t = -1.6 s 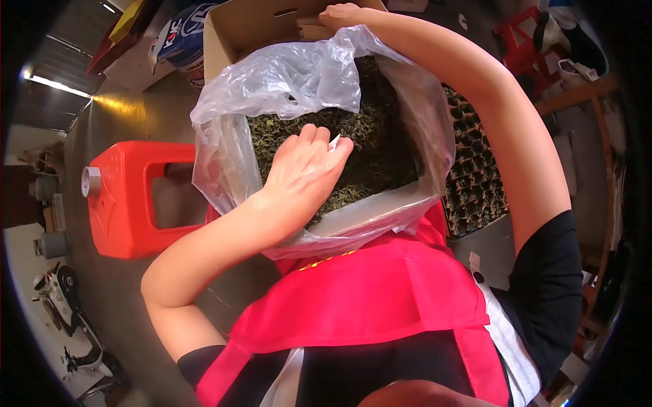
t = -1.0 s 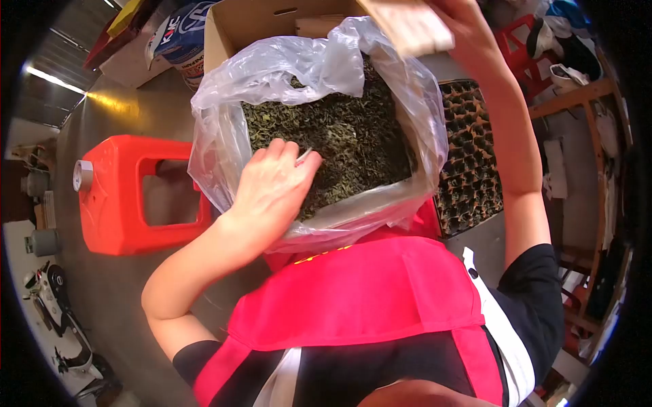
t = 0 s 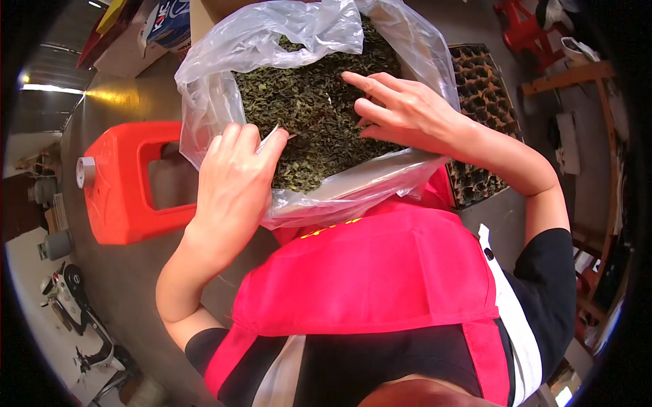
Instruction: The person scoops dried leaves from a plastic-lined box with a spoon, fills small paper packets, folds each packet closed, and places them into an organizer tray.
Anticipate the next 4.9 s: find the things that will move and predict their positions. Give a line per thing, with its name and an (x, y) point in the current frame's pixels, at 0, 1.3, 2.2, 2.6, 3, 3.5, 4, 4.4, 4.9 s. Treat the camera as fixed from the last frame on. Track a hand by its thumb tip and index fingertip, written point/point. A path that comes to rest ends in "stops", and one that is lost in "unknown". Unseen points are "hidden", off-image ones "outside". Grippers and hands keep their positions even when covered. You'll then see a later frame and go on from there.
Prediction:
white Hello Kitty spoon: (271, 136) hidden hidden hidden hidden hidden (244, 100) (231, 119) (236, 128)
small brown paper packet: (369, 118) (388, 118) (395, 114) (397, 116) (409, 115) (414, 116) (477, 82) (507, 194) (496, 206)
left hand: (259, 163)/(279, 136) (323, 131)/(325, 123) (364, 82)/(353, 82) (369, 84)/(358, 81) (378, 102)/(367, 100) (369, 80)/(358, 73) (191, 161)/(223, 98) (188, 146)/(205, 112) (202, 141)/(216, 120)
right hand: (372, 124)/(367, 109) (385, 119)/(384, 107) (384, 127)/(390, 104) (388, 125)/(391, 103) (399, 120)/(389, 105) (398, 124)/(398, 100) (476, 93)/(478, 47) (515, 204)/(518, 189) (502, 219)/(507, 208)

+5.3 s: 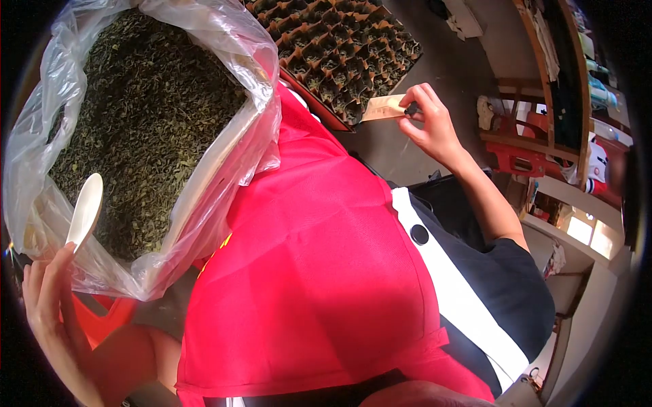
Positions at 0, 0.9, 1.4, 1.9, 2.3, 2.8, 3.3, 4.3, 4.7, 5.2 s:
white Hello Kitty spoon: (75, 238) (92, 236) (149, 133) (128, 109) (131, 128) (128, 159) (115, 174) (114, 211) (99, 211) (93, 133)
small brown paper packet: (387, 107) (354, 106) hidden hidden hidden hidden hidden hidden hidden hidden
small brown paper packet: hidden hidden hidden (87, 27) (88, 27) (91, 54) (120, 137) (150, 122) (155, 156) (159, 132)
left hand: (64, 277)/(59, 248) (78, 275)/(76, 247) (132, 174)/(135, 159) (128, 150)/(133, 104) (132, 169)/(134, 116) (126, 198)/(130, 158) (116, 202)/(115, 177) (114, 237)/(108, 212) (94, 222)/(88, 188) (101, 139)/(90, 135)
right hand: (403, 118)/(406, 104) (349, 122)/(366, 80) unknown

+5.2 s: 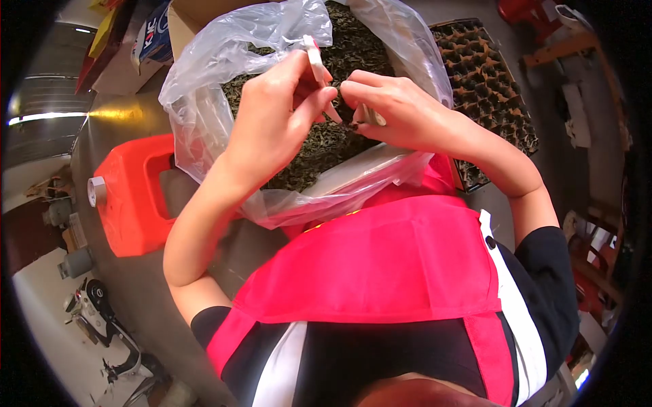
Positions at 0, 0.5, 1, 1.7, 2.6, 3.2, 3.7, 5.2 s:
white Hello Kitty spoon: (322, 81) (351, 70) (357, 74) (347, 125) (335, 106) (355, 109) (272, 94) (253, 126)
small brown paper packet: (367, 115) (368, 108) (378, 104) (382, 94) (382, 99) (384, 99) (406, 57) (490, 184)
left hand: (326, 90)/(318, 80) (342, 79)/(340, 70) (351, 80)/(352, 65) (348, 134)/(346, 122) (328, 116)/(332, 96) (352, 117)/(354, 97) (257, 112)/(249, 86) (243, 133)/(242, 112)
right hand: (360, 125)/(357, 105) (365, 114)/(361, 88) (372, 116)/(370, 89) (384, 103)/(381, 72) (375, 114)/(369, 80) (391, 110)/(348, 67) (395, 82)/(386, 37) (485, 189)/(495, 178)

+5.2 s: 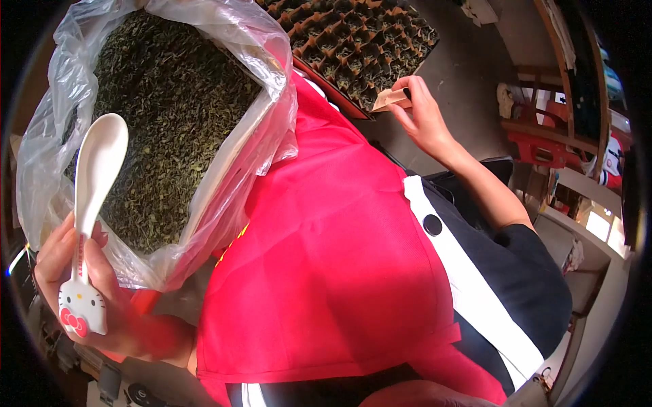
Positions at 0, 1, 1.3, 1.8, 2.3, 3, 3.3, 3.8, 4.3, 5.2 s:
white Hello Kitty spoon: (85, 224) (126, 143) (166, 101) (143, 121) (146, 137) (118, 187) (107, 241) (93, 258) (93, 255) (94, 202)
small brown paper packet: hidden hidden hidden (98, 29) (96, 34) hidden (142, 114) (177, 62) (196, 50) (162, 101)
left hand: (81, 239)/(69, 220) (118, 150)/(117, 127) (168, 108)/(163, 97) (137, 126)/(139, 116) (143, 138)/(143, 130) (114, 191)/(113, 180) (100, 250)/(98, 241) (88, 271)/(84, 263) (87, 268)/(84, 260) (87, 211)/(86, 202)
right hand: (389, 108)/(395, 91) outside unknown

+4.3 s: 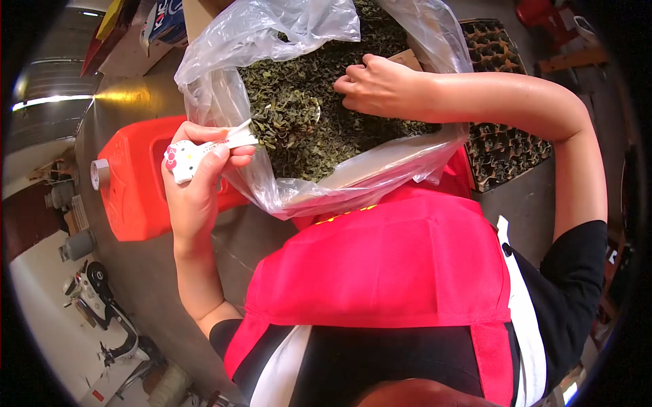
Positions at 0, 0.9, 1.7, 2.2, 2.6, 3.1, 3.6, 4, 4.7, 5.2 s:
white Hello Kitty spoon: (235, 138) (281, 102) (317, 79) (345, 70) (355, 76) (355, 81) (375, 85) (352, 79) (322, 73) (305, 77)
small brown paper packet: (403, 61) (386, 82) (372, 105) (385, 107) (388, 106) (394, 107) (397, 102) (395, 101) (393, 99) (402, 93)
left hand: (221, 144)/(219, 135) (271, 103)/(271, 96) (335, 76)/(318, 78) (357, 63)/(337, 70) (370, 65)/(349, 69) (370, 64)/(351, 70) (387, 68)/(363, 72) (366, 46)/(341, 57) (318, 40)/(309, 53) (288, 48)/(279, 62)
right hand: (366, 101)/(360, 95) (382, 91)/(375, 70) (372, 116)/(363, 93) (381, 121)/(356, 92) (384, 117)/(369, 84) (386, 122)/(377, 88) (393, 107)/(378, 79) (389, 108)/(381, 83) (388, 107)/(390, 93) (396, 104)/(409, 87)

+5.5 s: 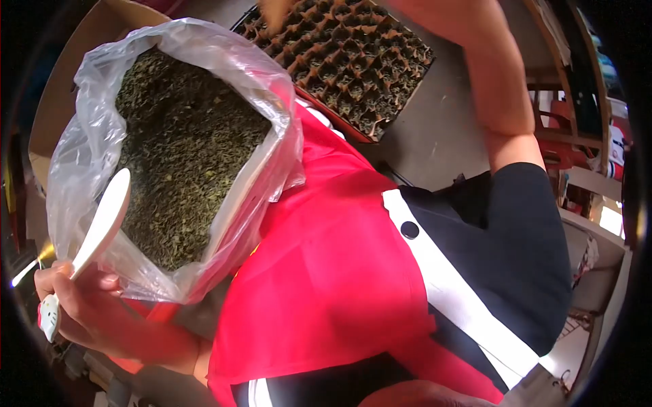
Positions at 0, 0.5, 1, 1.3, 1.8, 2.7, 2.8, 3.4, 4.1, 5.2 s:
white Hello Kitty spoon: (84, 258) (95, 244) (102, 250) (103, 251) (106, 252) (137, 184) (152, 172) (186, 134) (180, 150) (122, 250)
small brown paper packet: (275, 12) (454, 61) (446, 58) (444, 55) (436, 56) hidden hidden hidden hidden hidden
small brown paper packet: hidden hidden hidden hidden hidden hidden hidden (112, 64) (73, 61) (189, 165)
left hand: (51, 268)/(67, 254) (62, 248)/(79, 247) (71, 256)/(85, 253) (71, 257)/(86, 254) (75, 254)/(88, 256) (141, 188)/(131, 191) (152, 171)/(142, 168) (194, 129)/(188, 135) (173, 145)/(174, 147) (110, 259)/(113, 256)
right hand: outside (461, 59)/(463, 46) (452, 59)/(456, 48) (450, 57)/(454, 47) (435, 56)/(439, 45) outside outside (124, 74)/(121, 72) (86, 50)/(79, 52) (191, 160)/(174, 149)

